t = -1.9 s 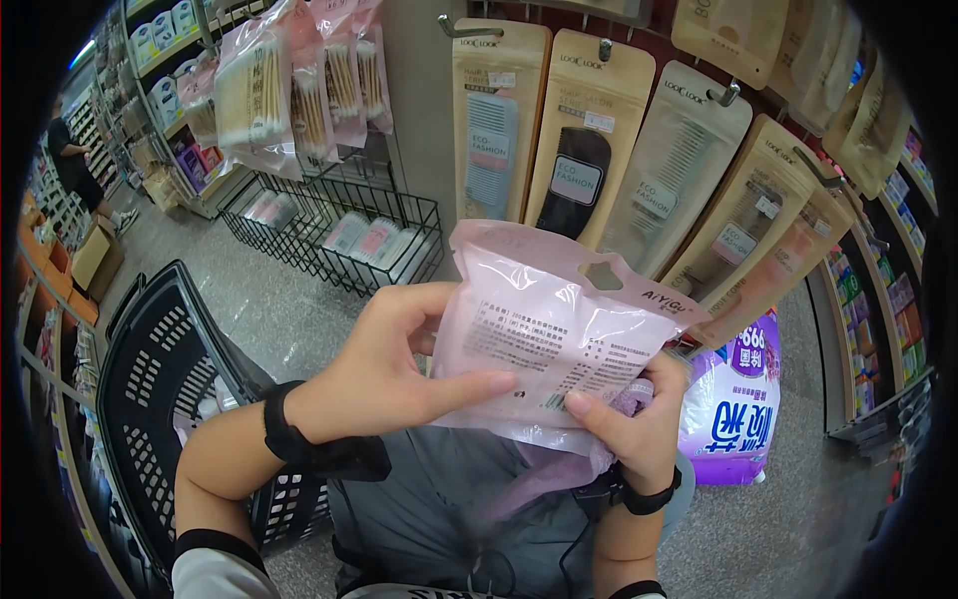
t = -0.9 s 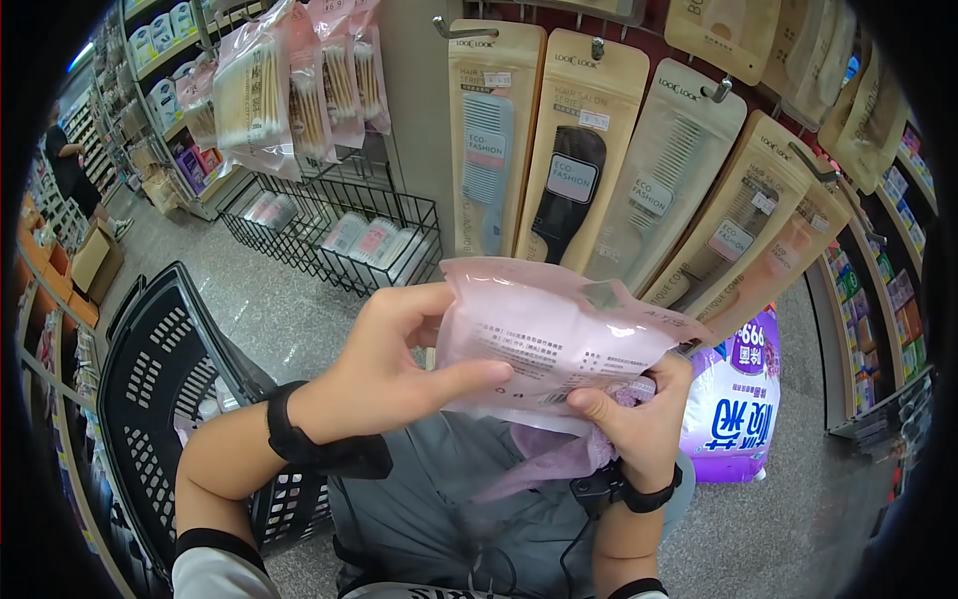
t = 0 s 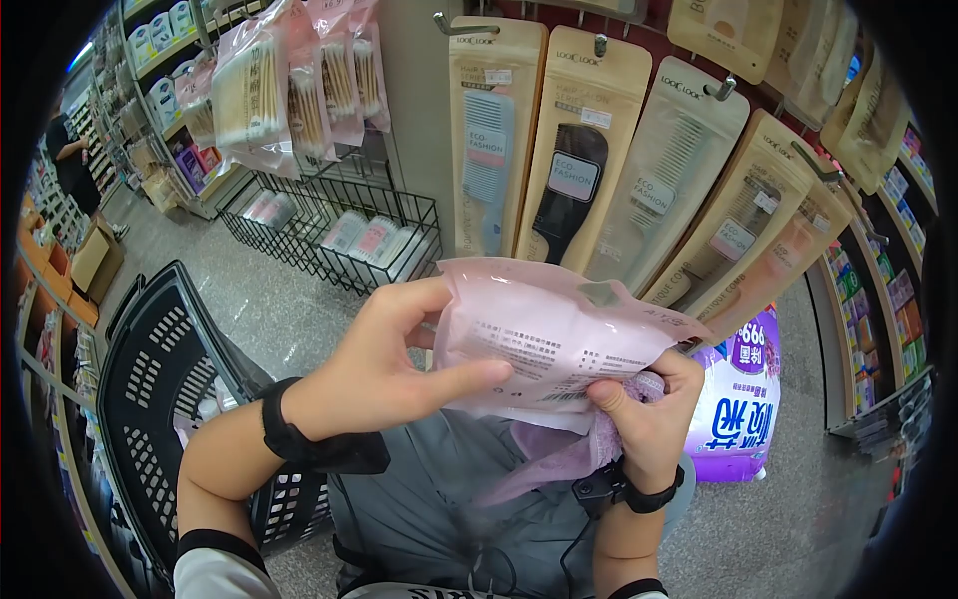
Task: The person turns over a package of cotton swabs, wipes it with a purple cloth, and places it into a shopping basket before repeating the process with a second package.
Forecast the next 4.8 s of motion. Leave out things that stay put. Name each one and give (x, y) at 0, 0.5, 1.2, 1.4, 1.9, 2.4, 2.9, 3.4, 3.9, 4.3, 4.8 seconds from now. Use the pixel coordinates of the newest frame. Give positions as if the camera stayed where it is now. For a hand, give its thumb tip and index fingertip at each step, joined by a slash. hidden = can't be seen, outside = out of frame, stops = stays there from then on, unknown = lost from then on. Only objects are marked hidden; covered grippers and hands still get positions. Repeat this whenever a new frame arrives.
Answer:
pink package of cotton swabs: (551, 341) (550, 339) (545, 337) (551, 338) (550, 334) (554, 335) (556, 322) (553, 314) (563, 320) (563, 320) (562, 310)
left hand: (499, 374)/(505, 310) (499, 376)/(505, 318) (499, 370)/(502, 311) (503, 376)/(509, 313) (505, 372)/(510, 314) (507, 371)/(512, 313) (478, 321)/(499, 301) (464, 304)/(487, 299) (477, 324)/(498, 303) (479, 323)/(497, 303) (493, 347)/(502, 298)
right hand: (585, 387)/(602, 353) (589, 388)/(601, 354) (590, 382)/(597, 340) (589, 385)/(601, 346) (590, 380)/(602, 339) (592, 379)/(604, 345) (602, 371)/(610, 338) (621, 363)/(627, 351) (632, 355)/(639, 361) (631, 360)/(633, 349) (636, 347)/(650, 319)

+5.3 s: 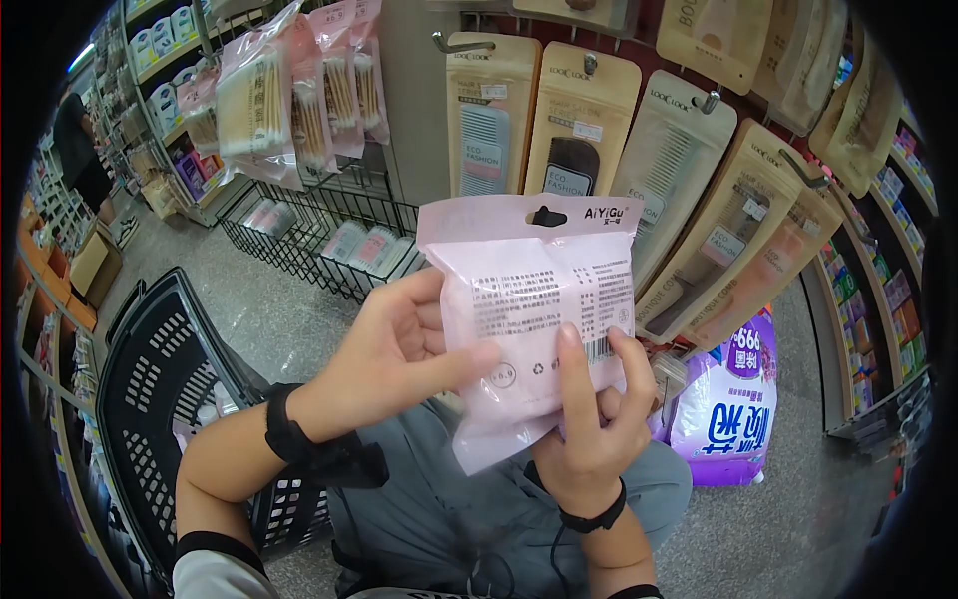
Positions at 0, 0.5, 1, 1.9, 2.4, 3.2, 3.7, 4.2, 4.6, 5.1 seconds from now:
pink package of cotton swabs: (533, 317) (555, 294) (530, 286) (529, 303) (531, 312) (545, 322) stops
purple cloth: (565, 460) (555, 464) (558, 442) (570, 435) (564, 444) (566, 449) stops
left hand: (490, 359)/(496, 288) (498, 373)/(498, 287) (487, 342)/(487, 278) (499, 355)/(497, 270) (510, 378)/(499, 263) (492, 358)/(499, 280) (487, 382)/(505, 297) (485, 397)/(499, 297) stops
right hand: (555, 390)/(573, 337) (598, 399)/(605, 336) (613, 359)/(596, 314) (593, 365)/(592, 338) (575, 376)/(584, 338) (594, 370)/(594, 336) (604, 370)/(600, 335) stops

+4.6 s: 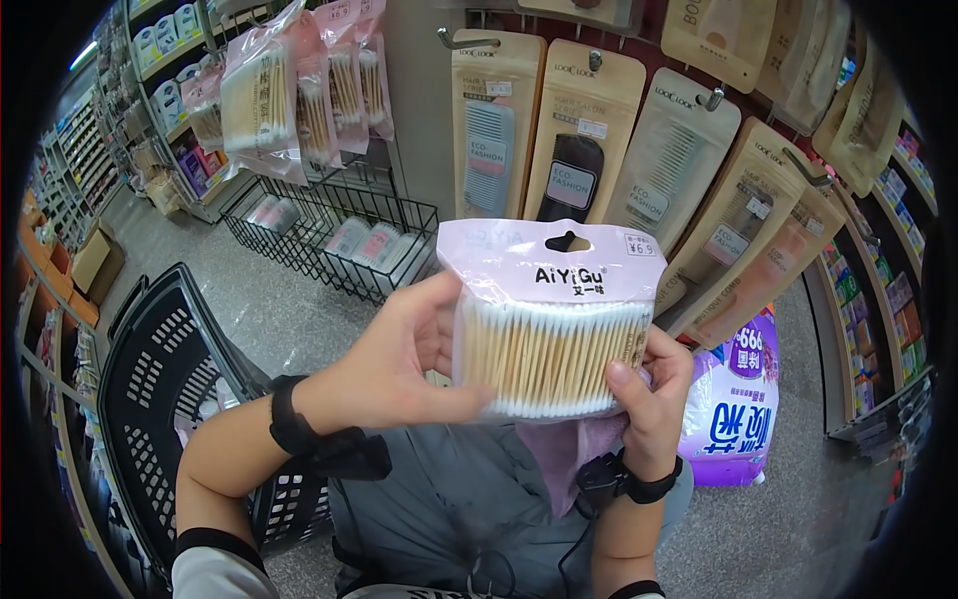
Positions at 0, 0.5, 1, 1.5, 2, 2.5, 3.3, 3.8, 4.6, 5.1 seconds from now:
left hand: (491, 398)/(503, 295) (489, 399)/(504, 298) (493, 396)/(502, 303) (491, 394)/(501, 294) (492, 399)/(503, 294) (488, 396)/(500, 290) (494, 393)/(501, 300) (504, 397)/(509, 299) (486, 381)/(495, 281) (492, 360)/(498, 280)
right hand: (608, 367)/(604, 329) (611, 364)/(606, 329) (610, 365)/(602, 334) (611, 370)/(599, 331) (623, 364)/(604, 325) (609, 369)/(598, 329) (614, 369)/(602, 325) (617, 361)/(603, 329) (588, 375)/(591, 329) (591, 368)/(589, 326)

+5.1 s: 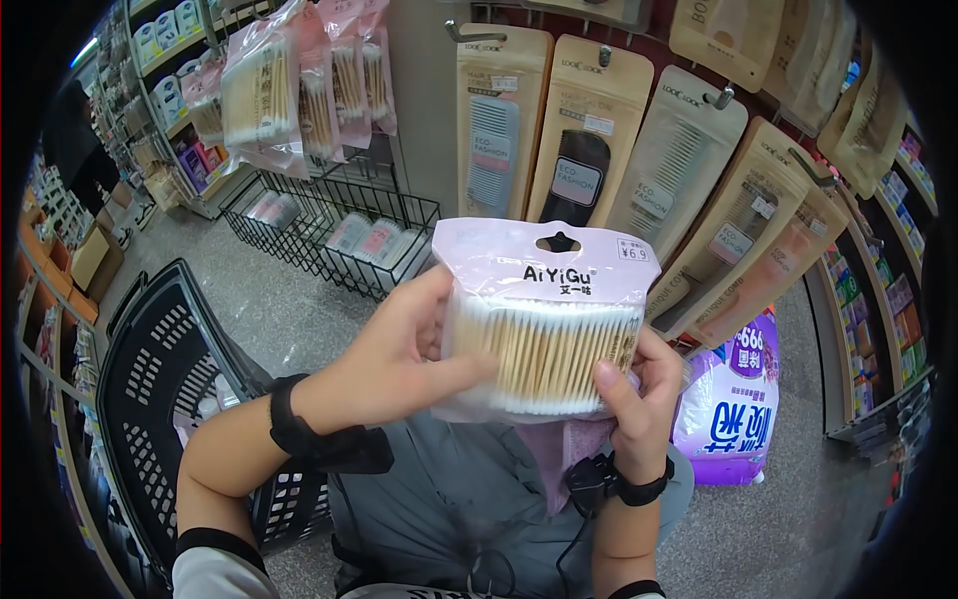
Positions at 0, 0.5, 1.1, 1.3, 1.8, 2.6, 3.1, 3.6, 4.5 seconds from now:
pink package of cotton swabs: (542, 319) (609, 316) (598, 301) (559, 308) (582, 288) (549, 301) (501, 309) (498, 320) (519, 301)
purple cloth: (564, 448) (595, 453) (592, 434) (578, 426) (542, 428) (553, 426) (533, 426) (530, 432) (538, 424)
left hand: (497, 359)/(503, 277) (587, 338)/(587, 257) (565, 311)/(566, 247) (513, 324)/(519, 262) (327, 288)/(353, 279) (443, 263)/(474, 296) (483, 352)/(492, 296) (486, 361)/(487, 298) (478, 322)/(490, 297)
right hand: (597, 366)/(595, 324) (663, 356)/(654, 321) (643, 347)/(645, 313) (596, 354)/(608, 317) (631, 343)/(631, 306) (611, 338)/(604, 306) (549, 350)/(548, 318) (526, 367)/(530, 340) (569, 343)/(552, 332)

